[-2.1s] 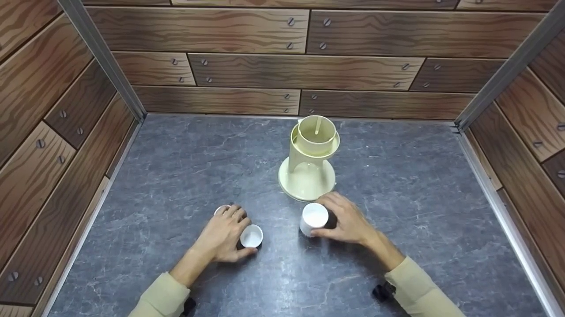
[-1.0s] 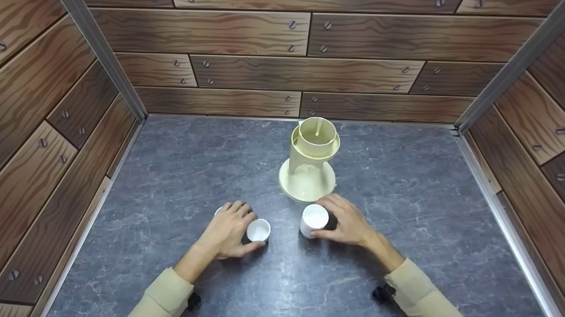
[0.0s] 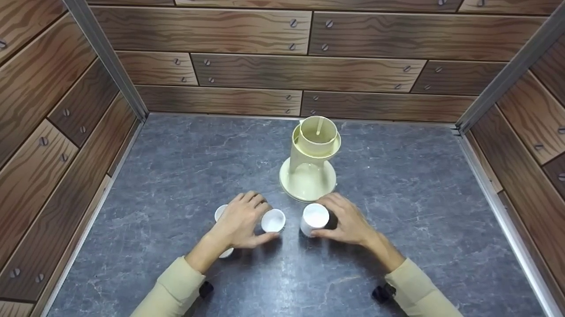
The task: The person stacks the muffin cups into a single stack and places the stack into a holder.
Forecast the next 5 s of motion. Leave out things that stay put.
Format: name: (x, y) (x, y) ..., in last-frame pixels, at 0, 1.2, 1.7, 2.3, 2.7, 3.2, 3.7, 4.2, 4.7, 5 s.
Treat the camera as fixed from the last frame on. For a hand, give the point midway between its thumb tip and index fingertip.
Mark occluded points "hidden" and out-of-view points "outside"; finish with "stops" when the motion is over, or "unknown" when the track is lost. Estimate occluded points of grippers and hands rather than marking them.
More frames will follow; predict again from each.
white paper muffin cup: (274, 221) (294, 212) (305, 211) (311, 211) (313, 211) (315, 213) stops
left hand: (282, 225) (304, 214) (313, 214) (319, 214) (320, 215) stops

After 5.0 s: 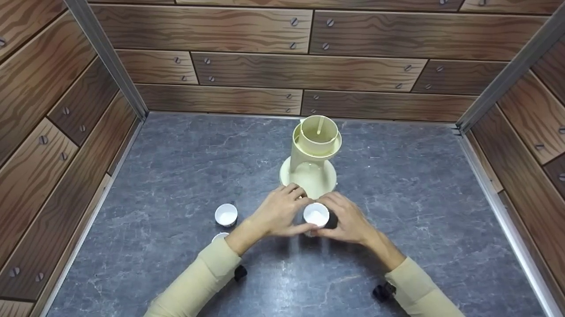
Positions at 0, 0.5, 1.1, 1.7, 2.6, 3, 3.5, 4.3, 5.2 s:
left hand: (323, 217) (321, 217) (315, 215) (295, 216) (265, 216) (257, 212) (244, 210) (240, 213) (238, 215)

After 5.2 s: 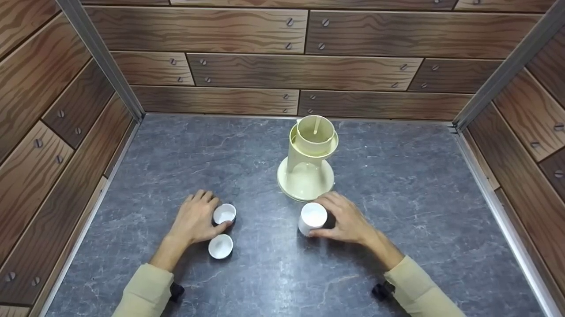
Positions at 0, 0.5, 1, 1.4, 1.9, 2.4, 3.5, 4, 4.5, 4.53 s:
white paper muffin cup: (225, 214) (233, 209) (244, 208) (255, 205) (264, 203) (278, 203) (300, 205) (305, 208) (309, 209) (309, 210)
left hand: (236, 216) (243, 212) (254, 210) (264, 207) (274, 205) (288, 206) (308, 209) (313, 211) (317, 212) (317, 212)

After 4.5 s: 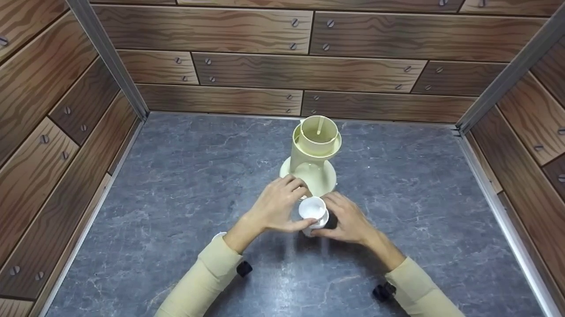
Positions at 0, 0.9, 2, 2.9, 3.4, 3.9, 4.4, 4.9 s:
left hand: (319, 212) (322, 215) (319, 216) (312, 215) (299, 217) (280, 220) (261, 226) (246, 235)

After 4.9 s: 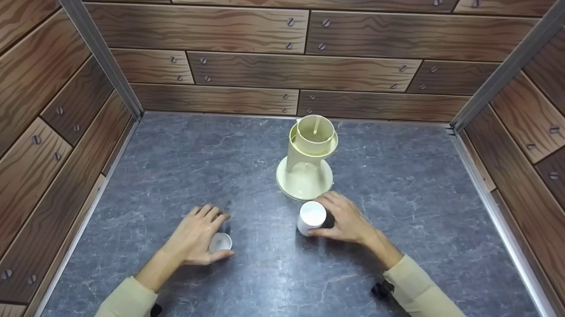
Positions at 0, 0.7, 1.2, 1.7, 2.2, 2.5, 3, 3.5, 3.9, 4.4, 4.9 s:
white paper muffin cup: (220, 244) (220, 245) (220, 245) (222, 244) (231, 242) (238, 240) (248, 235) (259, 231) (270, 228) (281, 222) (289, 217)
left hand: (243, 235) (234, 244) (232, 247) (233, 247) (243, 245) (249, 243) (260, 237) (269, 234) (280, 231) (292, 226) (299, 221)

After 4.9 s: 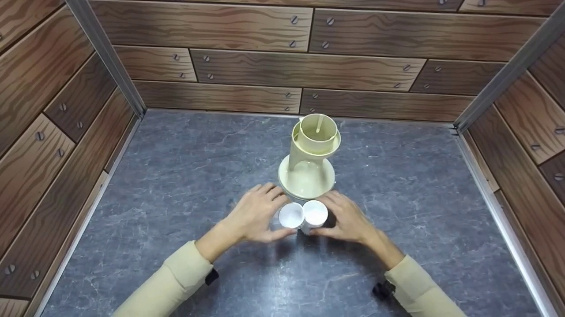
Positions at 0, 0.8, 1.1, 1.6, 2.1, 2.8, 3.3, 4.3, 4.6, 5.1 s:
white paper muffin cup: (291, 216) (305, 217) (311, 213) (313, 211) stops
left hand: (301, 219) (314, 219) (319, 216) (321, 214) (322, 214) (323, 215) (323, 216) (318, 218) stops

